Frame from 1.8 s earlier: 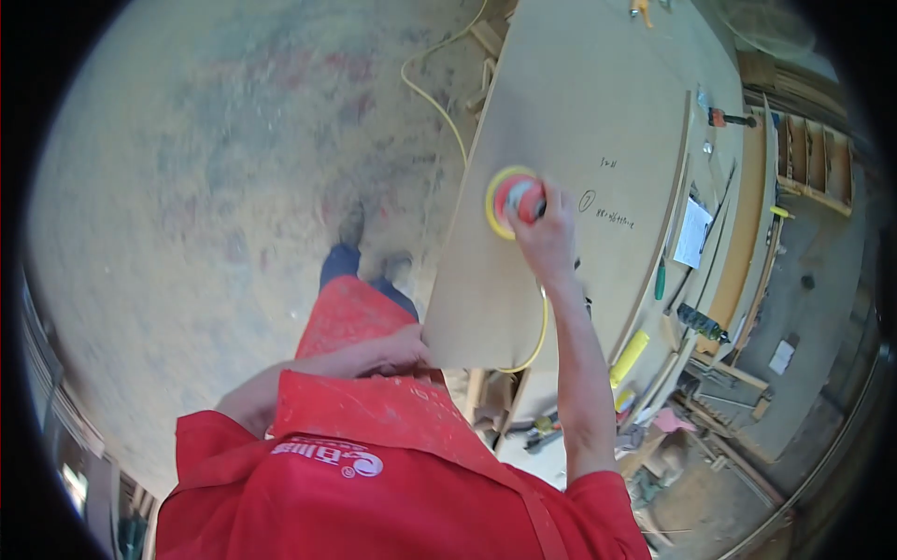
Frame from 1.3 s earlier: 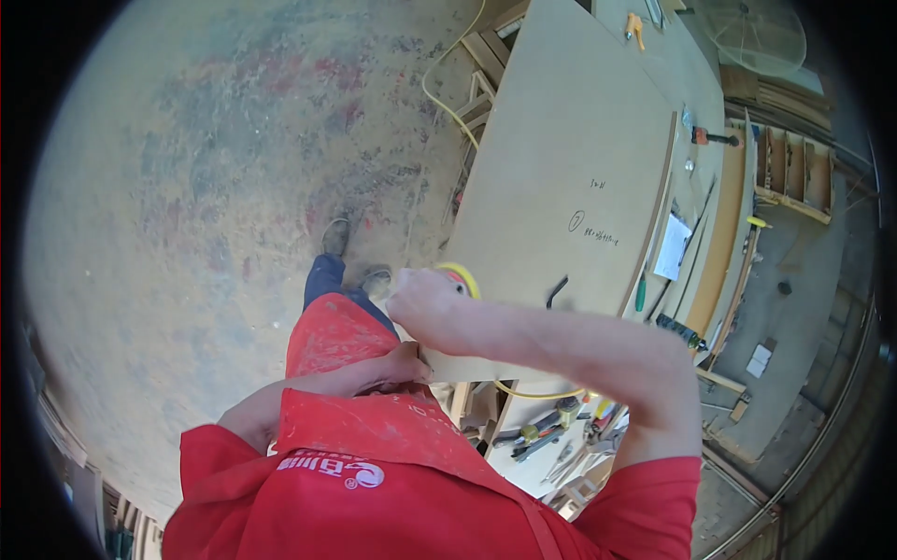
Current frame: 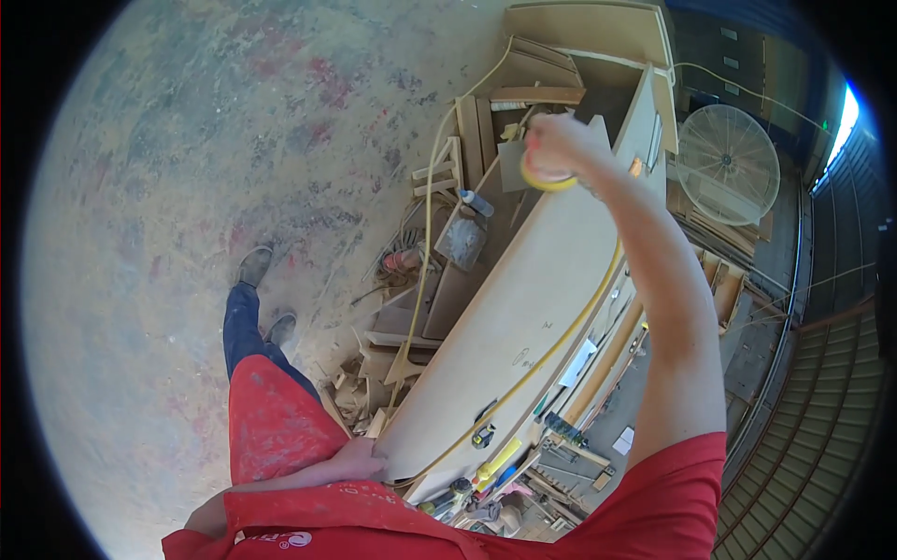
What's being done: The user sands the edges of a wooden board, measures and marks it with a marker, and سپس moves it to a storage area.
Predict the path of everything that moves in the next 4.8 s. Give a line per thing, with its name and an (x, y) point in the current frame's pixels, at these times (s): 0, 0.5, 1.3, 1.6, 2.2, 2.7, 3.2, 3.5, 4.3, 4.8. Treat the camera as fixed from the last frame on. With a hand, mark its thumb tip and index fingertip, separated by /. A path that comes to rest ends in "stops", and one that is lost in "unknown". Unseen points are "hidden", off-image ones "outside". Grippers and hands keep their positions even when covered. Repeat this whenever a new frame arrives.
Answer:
red and yellow pneumatic sander: (548, 164) (559, 223) (581, 254) (466, 425) (389, 532) (384, 518) (413, 539) stops
large wooden board with handwriting: (519, 329) (517, 325) (511, 313) (502, 322) (492, 337) (494, 338) (491, 329) (496, 335) (486, 293) (504, 311)
black and yellow tape measure: (484, 435) (484, 435) (484, 435) (484, 435) (484, 435) (484, 435) (484, 435) (471, 428) (445, 487) (445, 487)
left hand: (387, 464)/(383, 460) (407, 423)/(405, 407) (383, 442)/(379, 431) (353, 450)/(352, 434) (339, 424)/(339, 404) (326, 423)/(331, 403) (326, 406)/(329, 382) (333, 375)/(334, 339) (379, 292)/(371, 253) (527, 156)/(515, 123)
right hand: (549, 159)/(549, 147) (552, 227)/(577, 205) (566, 247)/(583, 243) (454, 433)/(485, 408) (398, 530)/(398, 534) (391, 519)/(391, 523) (451, 449)/(469, 447) (456, 414)/(463, 416) (379, 444)/(364, 436) (380, 453)/(381, 440)

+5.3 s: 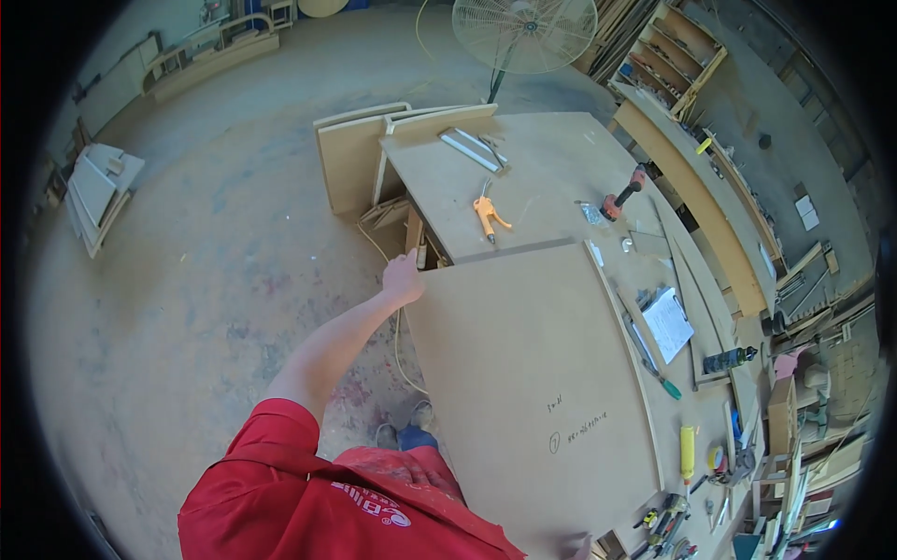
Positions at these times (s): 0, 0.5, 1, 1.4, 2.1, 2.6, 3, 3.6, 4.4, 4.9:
large wooden board with handwriting: (540, 399) (525, 400) (505, 353) (376, 237) (294, 154) (295, 150) (310, 157) (315, 146) (343, 143) (344, 144)
left hand: (413, 276)/(409, 251) (438, 279)/(434, 277) (369, 251)/(368, 251) (244, 220)/(248, 229) (197, 199)/(201, 209) (217, 164)/(221, 176) (265, 160)/(263, 172) (295, 197)/(288, 209) (306, 228)/(310, 239) (309, 194)/(311, 204)
right hand: (570, 543)/(579, 530) (584, 546)/(591, 539) (617, 498)/(620, 496) (613, 358)/(614, 357) (473, 137)/(485, 129) (422, 146)/(436, 165) (392, 172)/(391, 195) (339, 72)/(362, 80) (357, 68)/(361, 77) (351, 114)/(353, 122)

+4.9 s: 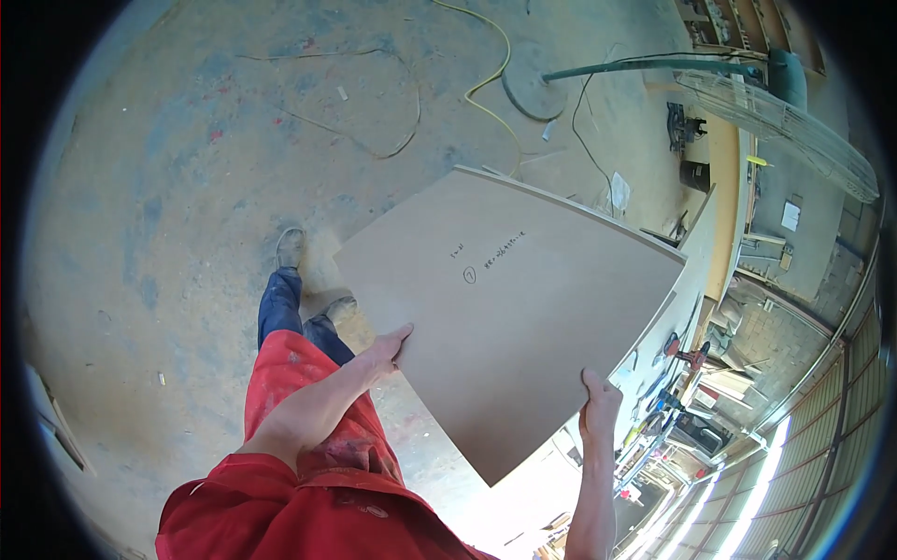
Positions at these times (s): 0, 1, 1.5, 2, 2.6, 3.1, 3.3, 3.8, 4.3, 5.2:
large wooden board with handwriting: (505, 301) (484, 305) (402, 284) stops
left hand: (410, 323)/(417, 333) (360, 347)/(365, 343) (243, 390)/(246, 389) (193, 388)/(197, 391) (113, 358)/(120, 359) (57, 333)/(62, 332) unknown
right hand: (588, 371)/(581, 371) (543, 405)/(546, 409) (360, 404)/(366, 392) (228, 324)/(240, 324) (106, 128)/(109, 133) unknown

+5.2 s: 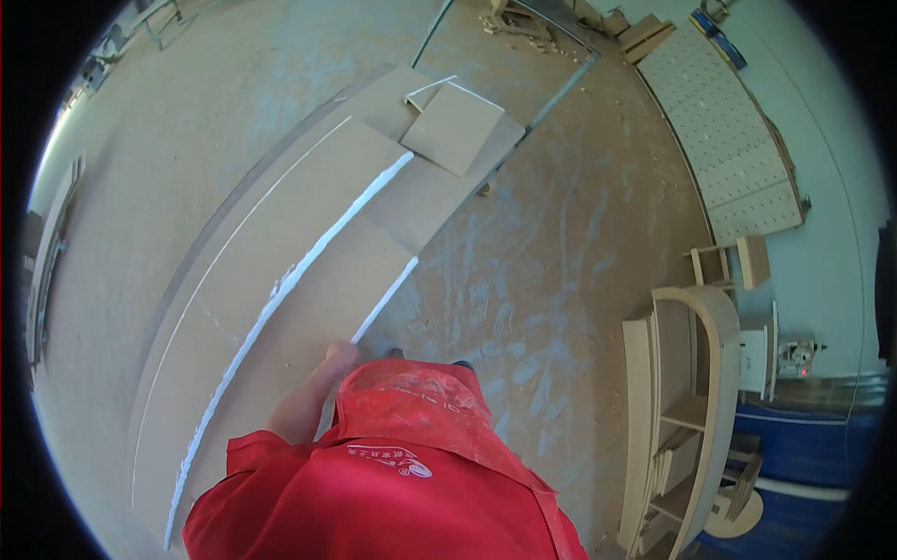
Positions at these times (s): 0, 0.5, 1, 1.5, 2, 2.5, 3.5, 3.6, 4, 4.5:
small wooden panel with white edge: (453, 127) (453, 127) (453, 127) (446, 118) (456, 131) (436, 128) (490, 190) (508, 232) (561, 324) (540, 366)
small wooden panel with white edge: (425, 95) (425, 95) (425, 95) (425, 95) (425, 95) (448, 114) (471, 106) (475, 102) (464, 142) (398, 319)
left hand: (354, 358)/(352, 360) (410, 263)/(406, 259) (428, 209)/(426, 209) (422, 148)/(406, 137) (440, 131)/(433, 138) (442, 151)/(442, 158) (501, 209)/(490, 213) (520, 243)/(511, 246) (566, 324)/(562, 328) (555, 359)/(559, 364)
right hand: (503, 436)/(501, 438) (584, 297)/(582, 303) (577, 191)/(579, 199) (495, 141)/(495, 151) (487, 131)/(484, 143) (473, 124)/(476, 127) (474, 102)/(471, 107) (480, 103)/(478, 105) (475, 134)/(475, 125) (402, 286)/(400, 281)

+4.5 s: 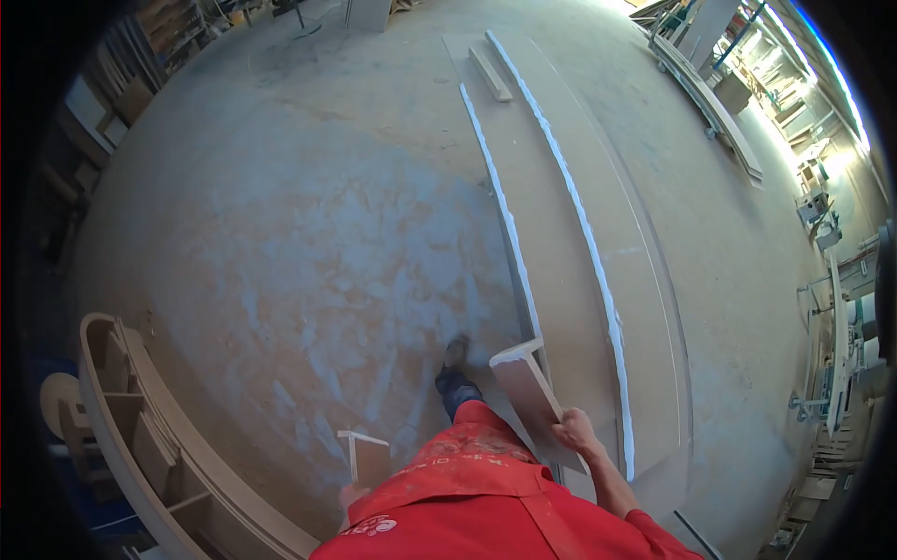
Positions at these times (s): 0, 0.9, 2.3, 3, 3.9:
small wooden panel with white edge: (369, 468) (318, 231) (349, 61) (396, 17) outside
small wooden panel with white edge: (535, 403) (478, 196) (444, 28) (476, 31) (495, 6)
left hand: (363, 483)/(354, 482) (318, 240)/(309, 249) (343, 64)/(336, 69) (392, 18)/(387, 22) outside
right hand: (554, 424)/(556, 424) (485, 196)/(493, 203) (446, 23)/(449, 27) (468, 29)/(473, 35) outside/(496, 4)

